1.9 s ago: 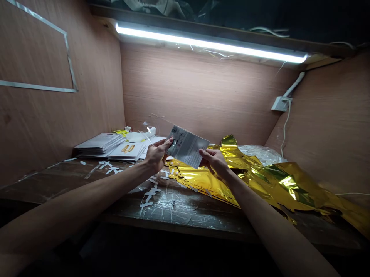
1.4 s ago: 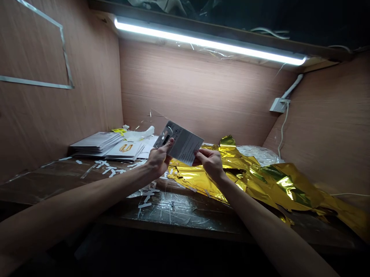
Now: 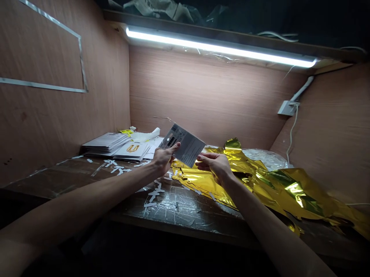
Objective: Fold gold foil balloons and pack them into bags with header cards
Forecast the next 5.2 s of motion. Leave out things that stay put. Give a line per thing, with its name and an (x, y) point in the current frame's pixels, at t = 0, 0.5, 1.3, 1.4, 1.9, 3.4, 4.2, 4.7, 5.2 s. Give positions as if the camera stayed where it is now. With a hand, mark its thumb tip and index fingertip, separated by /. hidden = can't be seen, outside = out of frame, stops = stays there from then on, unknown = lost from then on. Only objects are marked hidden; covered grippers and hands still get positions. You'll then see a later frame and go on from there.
clear bag with printed header card: (184, 145) (185, 145) (185, 144) (184, 144) (190, 149) (190, 151) (183, 147) (185, 162) (185, 167)
left hand: (181, 144)/(179, 145) (185, 146)/(182, 145) (184, 144)/(179, 138) (184, 144)/(179, 137) (173, 134)/(175, 136) (174, 142)/(176, 140) (183, 148)/(182, 144) (187, 159)/(188, 156) (188, 164)/(180, 165)
right hand: (196, 156)/(198, 156) (195, 155)/(198, 157) (196, 155)/(197, 157) (196, 155)/(197, 157) (201, 156)/(203, 158) (203, 161)/(204, 162) (197, 157)/(200, 162) (199, 174)/(197, 174) (195, 183)/(194, 187)

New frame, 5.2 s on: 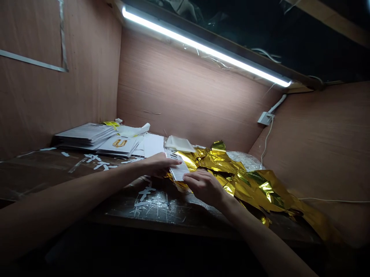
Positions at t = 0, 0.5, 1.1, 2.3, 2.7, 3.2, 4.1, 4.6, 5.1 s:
clear bag with printed header card: (178, 165) (180, 171) (180, 172) (179, 172) (180, 176) (183, 174) (179, 176) (181, 176) (184, 175)
left hand: (181, 163)/(173, 163) (178, 186)/(179, 188) (172, 186)/(175, 183) (173, 187)/(175, 184) (173, 187)/(176, 183) (182, 188)/(178, 186) (174, 184)/(174, 186) (171, 184)/(176, 187) (182, 185)/(183, 184)
right hand: (188, 181)/(185, 186) (177, 190)/(178, 193) (170, 194)/(167, 196) (177, 191)/(176, 196) (261, 127)/(248, 135) (203, 193)/(188, 182) (191, 182)/(191, 180) (193, 177)/(190, 174) (193, 182)/(194, 183)

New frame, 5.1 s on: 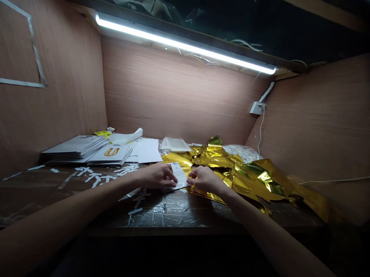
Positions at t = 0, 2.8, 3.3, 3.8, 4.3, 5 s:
thin white straw: hidden hidden hidden (198, 146) (213, 177) (207, 184)
left hand: (176, 187)/(178, 185) (187, 194)/(188, 194) unknown

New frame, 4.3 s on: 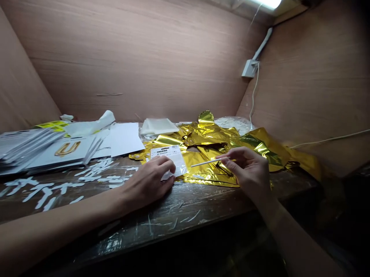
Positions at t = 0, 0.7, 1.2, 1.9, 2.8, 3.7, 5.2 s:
clear bag with printed header card: (171, 160) (172, 165) (173, 165) (176, 166) (173, 169) (177, 171) (171, 166)
thin white straw: (208, 162) (201, 172) (203, 175) (196, 174) hidden hidden hidden
left hand: (172, 177)/(174, 175) (179, 184)/(178, 177) (179, 182)/(179, 177) (178, 181)/(176, 185) (174, 195)/(175, 198) (174, 193)/(174, 187) (178, 175)/(168, 186)
right hand: (222, 160)/(226, 156) (218, 170)/(223, 166) (225, 173)/(230, 171) (211, 163)/(209, 162) (175, 173)/(188, 175) (187, 174)/(183, 173) (218, 179)/(215, 187)

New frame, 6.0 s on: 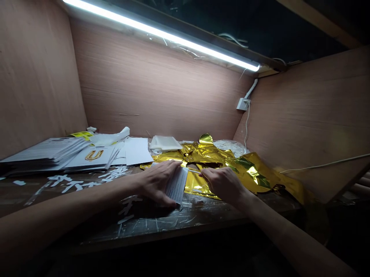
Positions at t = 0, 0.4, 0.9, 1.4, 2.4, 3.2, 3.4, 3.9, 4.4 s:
clear bag with printed header card: (176, 185) (176, 184) (179, 188) (176, 193) (161, 185) (158, 193) (156, 194) (156, 198) (151, 194)
left hand: (174, 206)/(183, 164) (178, 208)/(184, 168) (180, 211)/(187, 172) (174, 217)/(189, 172) (169, 239)/(174, 216) (166, 219)/(168, 204) (163, 212)/(165, 208) (153, 222)/(157, 229) (150, 212)/(157, 212)
right hand: (201, 174)/(205, 179) (194, 171)/(198, 175) (192, 170)/(192, 173) (186, 174)/(184, 174) (197, 185)/(185, 186) (180, 193)/(179, 195) (179, 193)/(178, 192) (177, 189)/(179, 193) (165, 185)/(174, 185)

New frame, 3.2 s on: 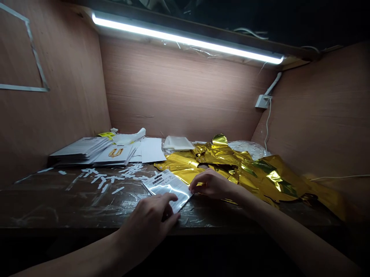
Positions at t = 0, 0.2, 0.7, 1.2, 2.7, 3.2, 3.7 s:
clear bag with printed header card: (169, 190) (167, 191) (168, 194) (164, 189) hidden (125, 150) (125, 150)
left hand: (176, 216)/(179, 202) (173, 209)/(176, 205) (165, 218)/(168, 225) (161, 208)/(169, 208) (145, 155)/(147, 151) (201, 165)/(202, 164) (205, 158)/(202, 156)
right hand: (191, 192)/(190, 195) (190, 193)/(189, 192) (188, 189)/(190, 193) (176, 183)/(185, 184) unknown

